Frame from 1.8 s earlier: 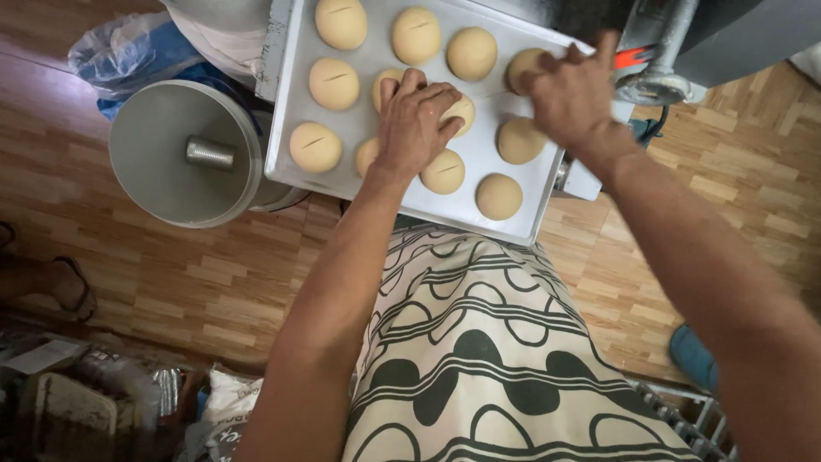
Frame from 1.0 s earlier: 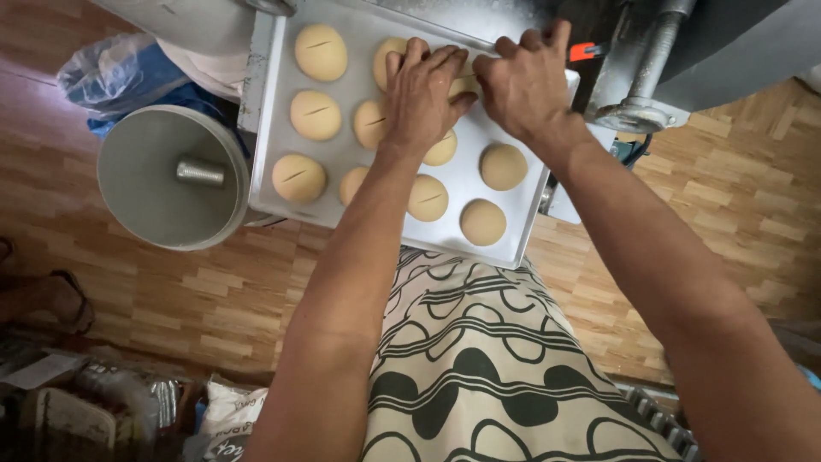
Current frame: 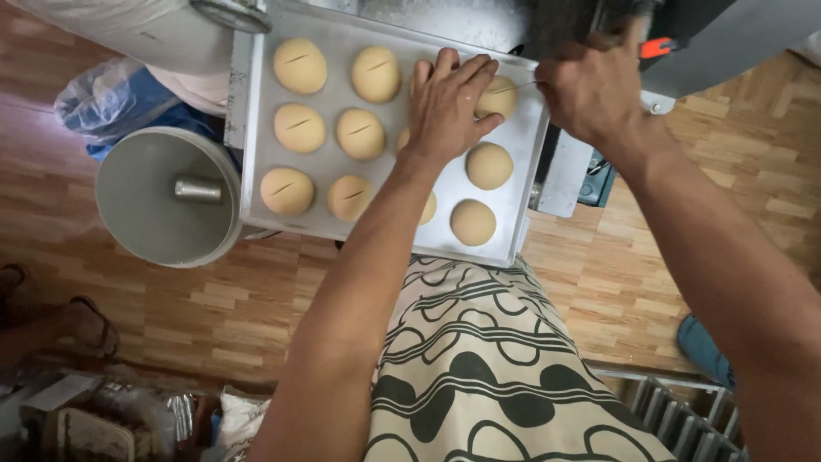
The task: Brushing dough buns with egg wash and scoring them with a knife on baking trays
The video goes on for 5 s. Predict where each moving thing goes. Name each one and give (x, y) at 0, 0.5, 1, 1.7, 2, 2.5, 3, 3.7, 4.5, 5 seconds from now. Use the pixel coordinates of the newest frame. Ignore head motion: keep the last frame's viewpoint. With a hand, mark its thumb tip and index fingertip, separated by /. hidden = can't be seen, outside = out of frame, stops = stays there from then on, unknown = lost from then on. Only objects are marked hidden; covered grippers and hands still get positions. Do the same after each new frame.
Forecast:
orange-handled utility knife: (644, 50) (624, 39) (682, 22) (608, 151) (611, 147) (682, 184) (584, 218) (718, 223) (565, 225) (584, 184)
left hand: (501, 118)/(494, 63) (510, 106)/(501, 86) (493, 121)/(494, 73) (508, 183)/(507, 146) (505, 179)/(504, 150) (482, 204)/(490, 167) (486, 247)/(489, 210) (467, 232)/(464, 196) (269, 133)/(264, 117) (485, 100)/(526, 44)
right hand: (544, 84)/(547, 84) (530, 81)/(532, 83) (585, 75)/(578, 76) (527, 166)/(529, 172) (538, 163)/(531, 166) (594, 189)/(594, 198) (510, 231)/(511, 235) (627, 208)/(624, 217) (553, 227)/(555, 227) (531, 124)/(540, 119)

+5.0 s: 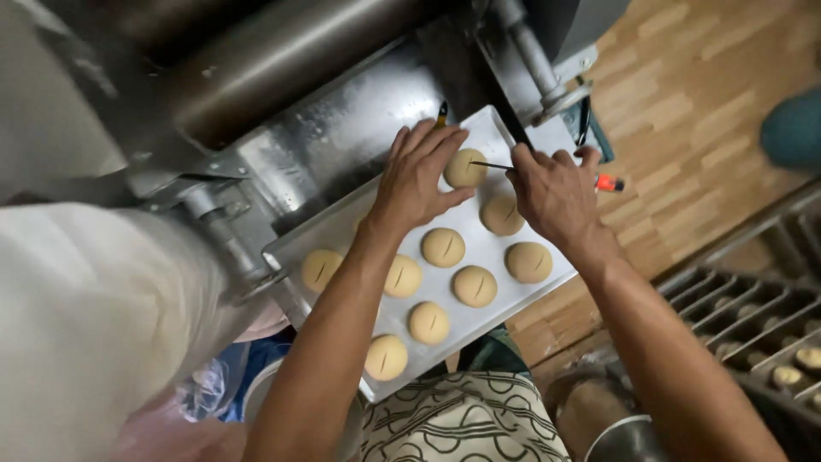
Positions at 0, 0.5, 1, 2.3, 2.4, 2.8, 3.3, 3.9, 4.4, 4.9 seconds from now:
orange-handled utility knife: (598, 182) (571, 159) (630, 164) (564, 156) (581, 156) (721, 201) (616, 199) (594, 187) (631, 220) (619, 220)
left hand: (470, 192)/(464, 135) (484, 179)/(484, 157) (481, 177)/(484, 148) (482, 168)/(479, 166) (485, 168)/(484, 156) (467, 187)/(467, 132) (477, 169)/(484, 142) (476, 178)/(482, 145) (514, 228)/(521, 184) (529, 216)/(524, 207)
right hand: (516, 173)/(518, 164) (503, 160)/(496, 157) (547, 160)/(557, 163) (496, 157)/(486, 150) (513, 164)/(500, 149) (611, 172)/(619, 178) (535, 178)/(543, 180) (517, 169)/(525, 171) (547, 212)/(556, 212) (546, 214)/(546, 212)

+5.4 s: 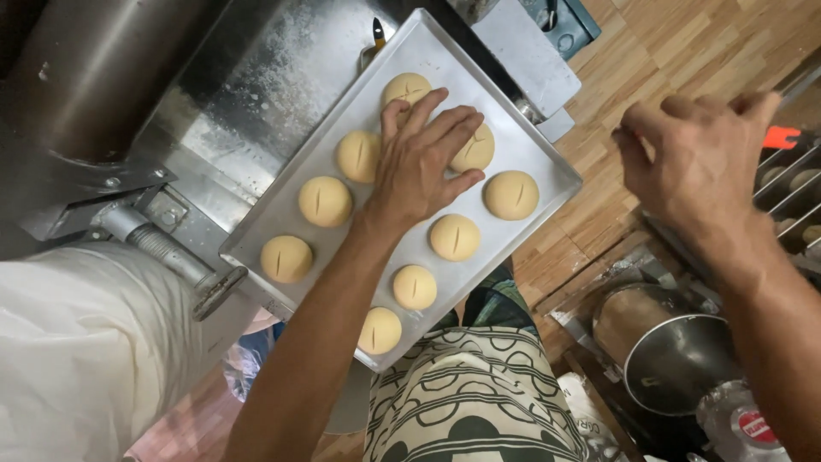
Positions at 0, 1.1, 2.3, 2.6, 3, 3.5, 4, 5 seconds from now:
orange-handled utility knife: (767, 137) (658, 191) (562, 238) (561, 233) (672, 231) (519, 198) (517, 182) (459, 133)
left hand: (483, 176)/(480, 119) (531, 211)/(532, 184) (469, 261)/(464, 225) (469, 255)/(464, 229) (456, 264)/(449, 214) (414, 228)/(405, 187) (417, 213)/(408, 195) (369, 166)/(361, 129)
right hand: (617, 128)/(632, 133) (563, 200)/(566, 205) (481, 239)/(483, 250) (479, 239)/(479, 246) (559, 218)/(573, 233) (433, 208)/(440, 214) (438, 196)/(445, 202) (379, 142)/(387, 155)

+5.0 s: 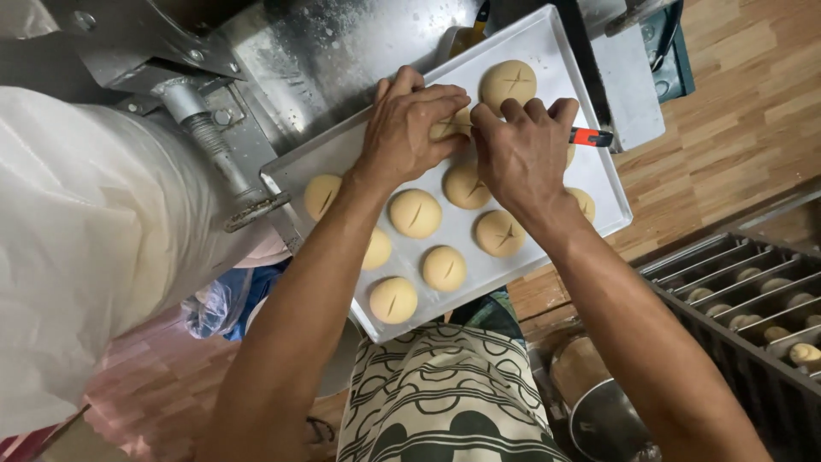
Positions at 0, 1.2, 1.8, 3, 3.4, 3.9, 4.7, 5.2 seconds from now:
orange-handled utility knife: (573, 136) (611, 145) (611, 139) (671, 206) (643, 254) (626, 241) (653, 258) (657, 287)
left hand: (464, 138)/(470, 100) (458, 140)/(457, 103) (455, 142)/(457, 104) (450, 144)/(457, 120) (482, 212)/(493, 180) (479, 207)/(489, 184) (479, 207)/(488, 188) (508, 254)/(516, 235)
right hand: (486, 118)/(491, 133) (515, 129)/(522, 133) (510, 126)/(519, 129) (564, 179)/(573, 186) (548, 221)/(551, 223) (536, 210)/(539, 209) (558, 226)/(559, 226) (563, 264)/(567, 259)

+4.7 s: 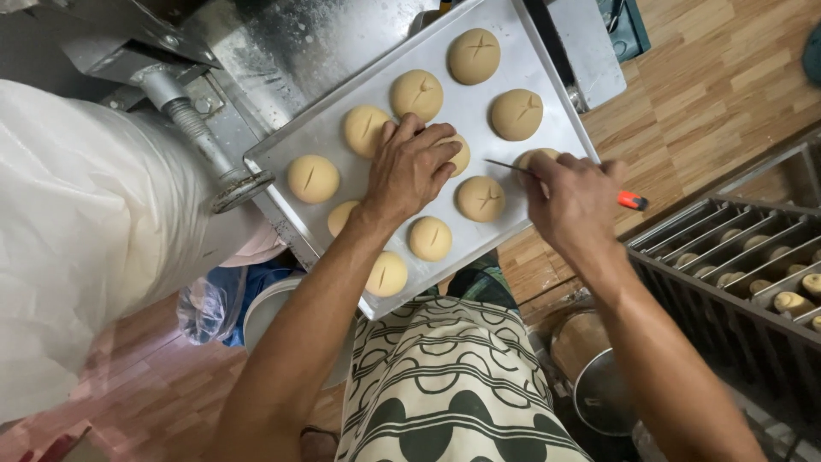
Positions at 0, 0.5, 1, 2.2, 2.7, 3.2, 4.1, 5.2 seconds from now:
orange-handled utility knife: (618, 198) (626, 228) (627, 228) (543, 275) (677, 258) (672, 251) (580, 278) (527, 261)
left hand: (453, 169)/(459, 150) (485, 213)/(491, 194) (484, 210)/(488, 197) (362, 294)/(368, 330) (404, 296)/(414, 286) (355, 284)/(365, 276) (426, 292)/(420, 252) (446, 261)/(445, 240)
right hand: (529, 180)/(530, 180) (539, 218)/(541, 213) (540, 217)/(542, 211) (546, 298)/(544, 287) (611, 214)/(608, 206) (605, 210)/(601, 204) (501, 268)/(494, 262) (453, 259)/(449, 255)

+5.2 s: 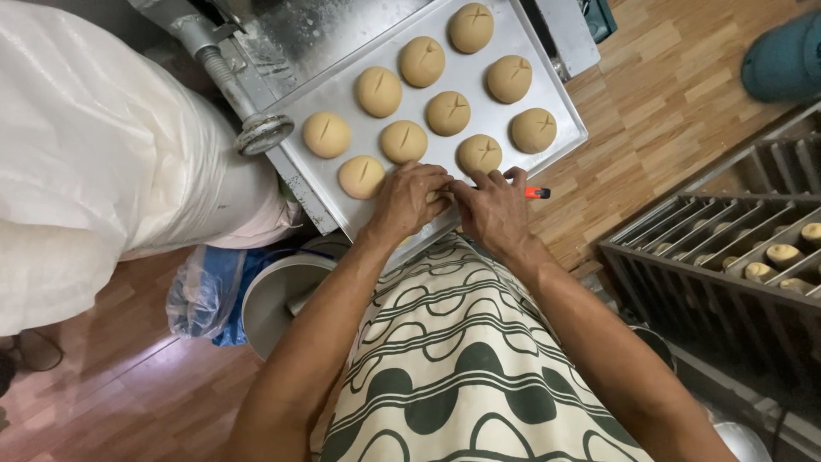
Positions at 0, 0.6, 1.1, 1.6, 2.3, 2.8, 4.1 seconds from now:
orange-handled utility knife: (527, 193) (620, 198) (544, 214) (478, 210) (548, 213) (532, 219) (454, 157)
left hand: (453, 200)/(451, 183) (444, 205)/(449, 180) (410, 240)/(413, 190) (410, 235)/(404, 212) (401, 235)/(405, 213) (380, 225)/(378, 199) (364, 179)/(366, 167)
right hand: (460, 196)/(456, 193) (544, 197)/(538, 193) (473, 217)/(468, 211) (415, 226)/(412, 223) (478, 224)/(477, 220) (458, 217)/(455, 214) (392, 176)/(384, 166)

